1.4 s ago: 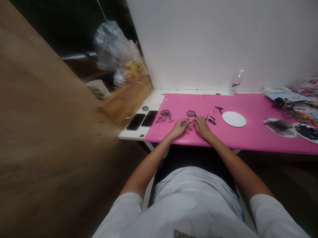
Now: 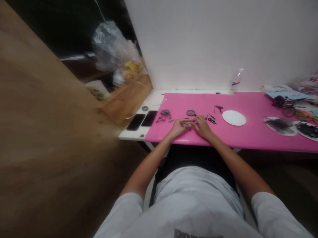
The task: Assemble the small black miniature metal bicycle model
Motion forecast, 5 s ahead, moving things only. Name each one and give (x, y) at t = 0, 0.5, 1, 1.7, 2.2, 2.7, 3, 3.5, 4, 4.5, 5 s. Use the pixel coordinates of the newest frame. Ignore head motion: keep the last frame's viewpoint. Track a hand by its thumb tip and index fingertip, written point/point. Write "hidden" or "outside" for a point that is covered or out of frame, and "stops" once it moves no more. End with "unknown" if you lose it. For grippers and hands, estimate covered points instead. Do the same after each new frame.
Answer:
small black screwdriver: (212, 116) (212, 117) (213, 117) (197, 117) (195, 119) (196, 120) (196, 119) (196, 119) (197, 119) (196, 120) (198, 116)
right hand: (192, 122)/(191, 123) (207, 114)/(205, 114) (212, 115)/(214, 119) (196, 118)/(194, 118) (195, 119)/(193, 120) (194, 119)/(194, 124) (195, 119)/(194, 121) (195, 119)/(193, 120) (194, 119)/(195, 124) (193, 121)/(195, 123) (196, 118)/(196, 121)

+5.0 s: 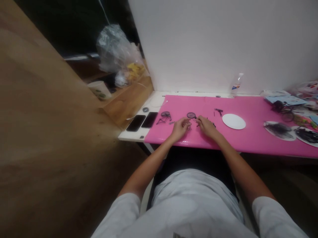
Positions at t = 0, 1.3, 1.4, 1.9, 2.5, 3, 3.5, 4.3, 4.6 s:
miniature bicycle frame with wheel: (164, 117) (164, 117) (164, 116) (175, 109) (188, 107) (187, 109) (187, 109) (188, 111) (189, 112)
left hand: (190, 124)/(190, 120) (163, 123)/(165, 122) (163, 122)/(165, 122) (177, 114)/(177, 112) (190, 117)/(187, 114) (190, 118)/(187, 114) (190, 119)/(187, 115) stops
right hand: (196, 120)/(195, 123) (193, 121)/(193, 121) (193, 121)/(192, 121) (192, 120)/(192, 120) (192, 118)/(193, 118) (193, 118)/(193, 117) (193, 118)/(193, 118) (191, 120)/(191, 119) (190, 121)/(190, 120)

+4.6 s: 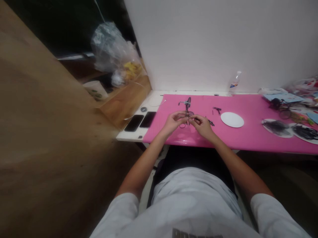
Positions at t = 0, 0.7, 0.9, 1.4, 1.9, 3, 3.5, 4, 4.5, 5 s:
right hand: (188, 120)/(188, 119) (188, 120)/(188, 120) (188, 120)/(188, 120) (188, 120)/(189, 119) (194, 115)/(194, 115) (194, 116)/(192, 116) (192, 118)/(195, 120) (193, 118)/(195, 119) (194, 115)/(195, 122) (193, 117)/(197, 122)

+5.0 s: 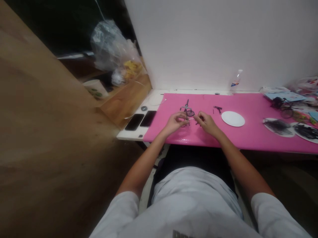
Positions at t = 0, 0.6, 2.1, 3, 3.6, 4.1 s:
right hand: (193, 116)/(198, 121) (192, 118)/(197, 121) (194, 116)/(197, 123) (193, 122)/(190, 120) stops

